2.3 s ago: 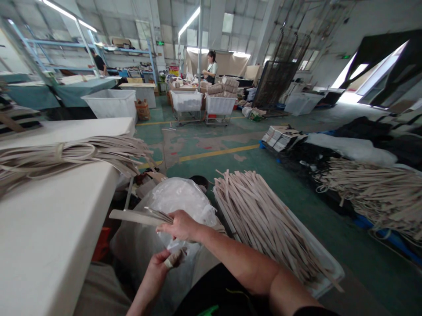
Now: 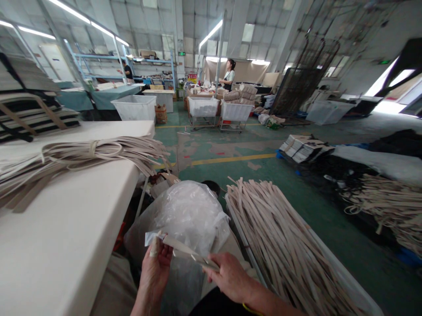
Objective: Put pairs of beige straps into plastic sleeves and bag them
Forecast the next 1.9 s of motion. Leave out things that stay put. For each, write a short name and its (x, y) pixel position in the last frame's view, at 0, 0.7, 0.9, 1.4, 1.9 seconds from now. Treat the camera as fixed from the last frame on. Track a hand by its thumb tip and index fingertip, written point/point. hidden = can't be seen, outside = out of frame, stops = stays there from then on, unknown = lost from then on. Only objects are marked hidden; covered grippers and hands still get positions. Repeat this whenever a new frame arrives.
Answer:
left hand: (158, 238)/(161, 235) (160, 236)/(160, 237) (161, 236)/(162, 235) (161, 239)/(161, 241) (172, 251)/(171, 250)
right hand: (206, 269)/(209, 279) (206, 267)/(208, 277) (205, 269)/(207, 278) (201, 280)/(199, 293) (193, 273)/(193, 284)

